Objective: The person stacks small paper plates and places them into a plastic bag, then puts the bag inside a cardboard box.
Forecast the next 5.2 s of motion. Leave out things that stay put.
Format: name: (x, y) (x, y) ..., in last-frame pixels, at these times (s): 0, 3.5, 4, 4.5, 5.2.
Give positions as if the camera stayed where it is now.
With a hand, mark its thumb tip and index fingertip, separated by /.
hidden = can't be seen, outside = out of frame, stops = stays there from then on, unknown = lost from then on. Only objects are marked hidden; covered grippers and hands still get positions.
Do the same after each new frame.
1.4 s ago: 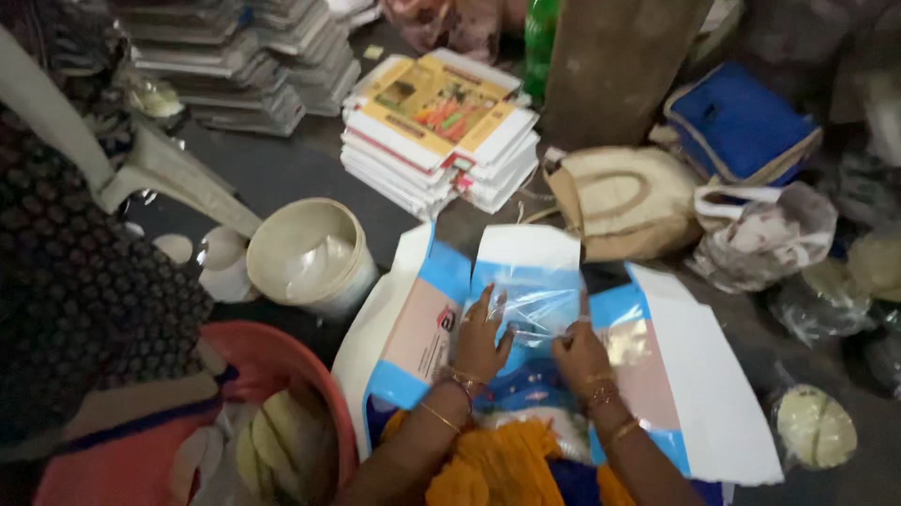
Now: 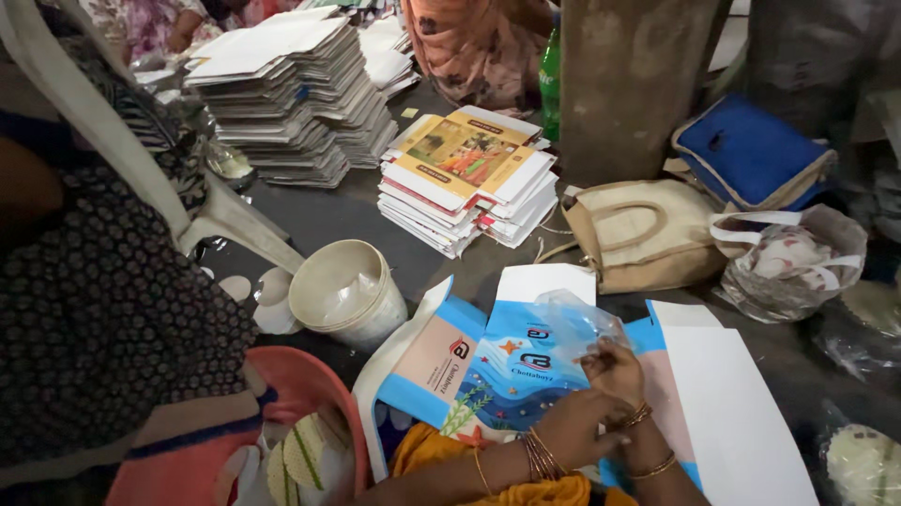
clear plastic bag: (574, 325) (589, 349) (580, 348) (578, 347) (570, 349)
left hand: (626, 442)/(627, 416) (653, 442)/(647, 399) (632, 454)/(626, 405) (645, 447)/(633, 392) (624, 442)/(620, 396)
right hand: (603, 344)/(607, 328) (575, 394)/(572, 392) (572, 388)/(572, 392) (571, 385)/(576, 375) (576, 386)/(587, 359)

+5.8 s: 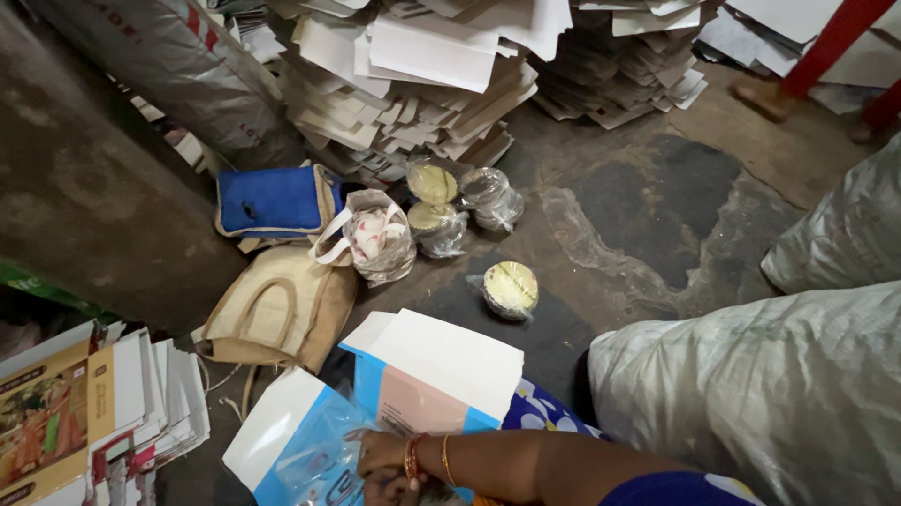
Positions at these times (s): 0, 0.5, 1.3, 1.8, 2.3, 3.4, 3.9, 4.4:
clear plastic bag: (321, 453) (326, 459) (326, 465) (327, 463) (324, 465) (330, 416) stops
left hand: (423, 457)/(411, 455) (425, 457)/(403, 435) (406, 463)/(405, 443) (421, 473)/(408, 446) (429, 473)/(410, 442) (387, 459)/(383, 450) (278, 476)/(253, 469) outside
right hand: (352, 476)/(356, 468) (355, 473)/(376, 476) (363, 472)/(352, 441) (358, 473)/(373, 472) (362, 473)/(344, 434) (372, 466)/(371, 457) (351, 444)/(344, 423) (351, 445)/(347, 422)

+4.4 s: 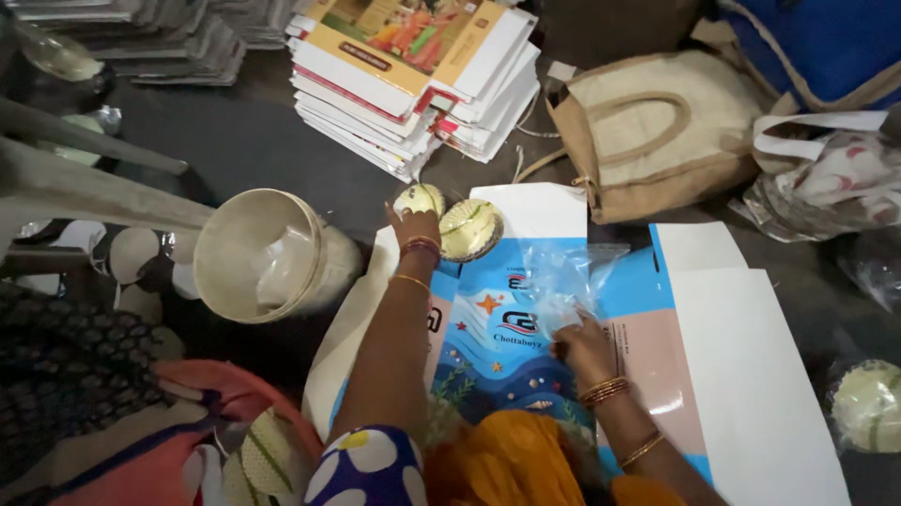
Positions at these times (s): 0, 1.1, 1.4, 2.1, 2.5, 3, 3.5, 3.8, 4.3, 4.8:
clear plastic bag: (566, 285) (553, 289) (536, 302) (527, 299) (549, 301) (558, 330) (560, 331) (561, 332) (527, 288) (541, 297)
stack of small paper plates: (458, 224) (515, 230) (534, 353) (508, 379) (508, 377) (509, 390) (510, 393) (507, 389) (500, 364) (539, 360)
left hand: (429, 221)/(429, 221) (512, 268)/(501, 240) (505, 408)/(536, 398) (457, 395)/(456, 369) (444, 380)/(447, 359) (458, 370)/(461, 352) (461, 372)/(465, 354) (467, 373)/(468, 349) (473, 374)/(445, 338) (519, 413)/(495, 355)
right hand: (558, 332)/(570, 307) (558, 307)/(536, 301) (609, 331)/(540, 318) (592, 355)/(540, 332) (598, 372)/(539, 333) (619, 442)/(528, 345) (600, 448)/(529, 347) (584, 451)/(525, 346) (549, 370)/(525, 338) (539, 347)/(530, 326)

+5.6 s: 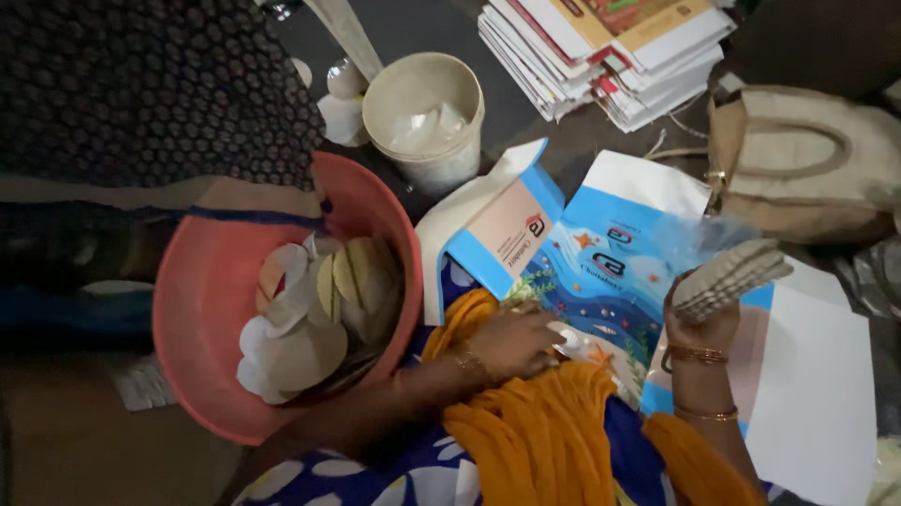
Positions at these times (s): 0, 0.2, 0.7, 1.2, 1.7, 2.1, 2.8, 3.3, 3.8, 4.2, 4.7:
clear plastic bag: (700, 242) (730, 230) (722, 232) (663, 230) (628, 246) (641, 255) (633, 262) (636, 265) (640, 263) (654, 261) (656, 260)
stack of small paper plates: (729, 278) (751, 291) (710, 305) (654, 327) (646, 335) (649, 339) (653, 350) (653, 350) (655, 349) (649, 341) (643, 336)
left hand: (552, 372)/(561, 341) (489, 290)/(467, 236) (578, 322)/(584, 284) (629, 351)/(631, 279) (624, 347)/(629, 297) (619, 346)/(632, 306) (622, 358)/(636, 320) (622, 363)/(636, 320) (619, 359)/(633, 320) (610, 347)/(629, 337) (635, 363)/(623, 328)
right hand: (732, 278)/(725, 271) (745, 279)/(726, 266) (743, 283)/(708, 266) (636, 311)/(620, 298) (624, 310)/(621, 298) (634, 315)/(632, 300) (661, 317)/(642, 315) (652, 315)/(636, 304) (650, 315)/(638, 305) (645, 315)/(634, 305) (640, 315)/(633, 304)

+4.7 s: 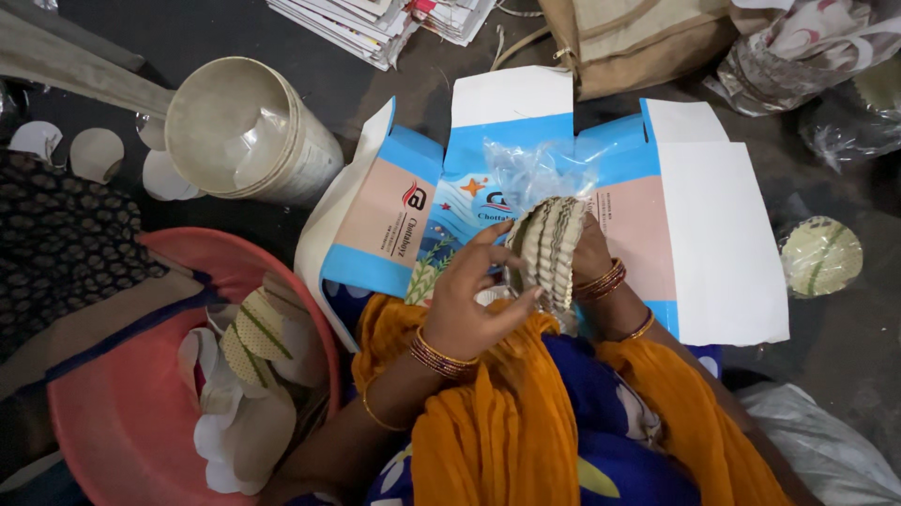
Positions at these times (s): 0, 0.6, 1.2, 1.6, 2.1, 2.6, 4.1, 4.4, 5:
left hand: (537, 293)/(517, 261) (515, 291)/(515, 259) (501, 288)/(511, 259) (536, 295)/(513, 279) (525, 288)/(520, 276) (532, 294)/(522, 281) (520, 289)/(506, 274) (512, 294)/(521, 282) (530, 297)/(515, 283)

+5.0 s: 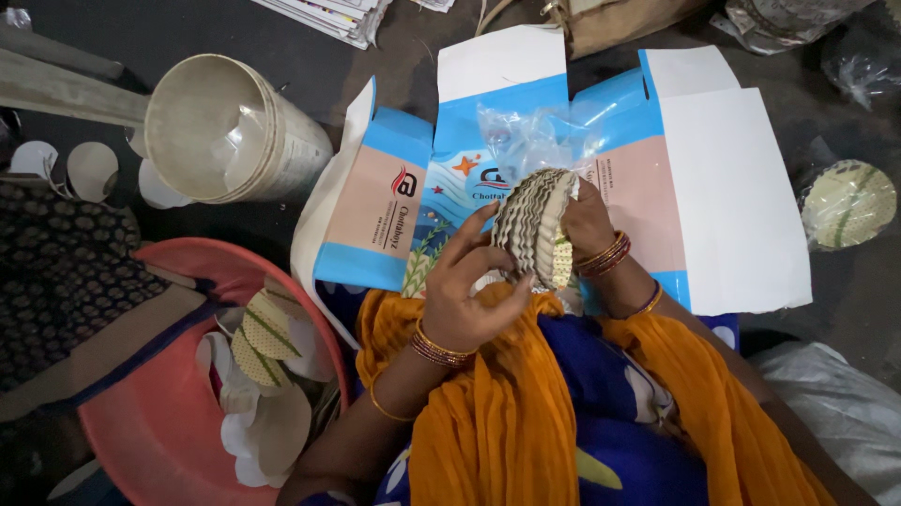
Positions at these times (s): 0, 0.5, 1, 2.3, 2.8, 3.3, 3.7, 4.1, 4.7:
clear plastic bag: (538, 139) (540, 138) (540, 140) (539, 140) (537, 140) (537, 140) (544, 137) (559, 130) (571, 129)
left hand: (525, 279)/(508, 265) (522, 276)/(506, 267) (515, 275)/(506, 264) (508, 277)/(498, 270) (509, 278)/(500, 269) (502, 275)/(513, 263) (511, 272)/(510, 259) (504, 261)/(498, 252) (501, 255)/(493, 246)
right hand: (545, 197)/(532, 185) (544, 195)/(531, 183) (544, 194)/(539, 192) (552, 199)/(542, 190) (552, 190)/(537, 184) (547, 191)/(533, 181) (548, 190)/(532, 179) (555, 185)/(543, 177) (561, 186)/(552, 174)

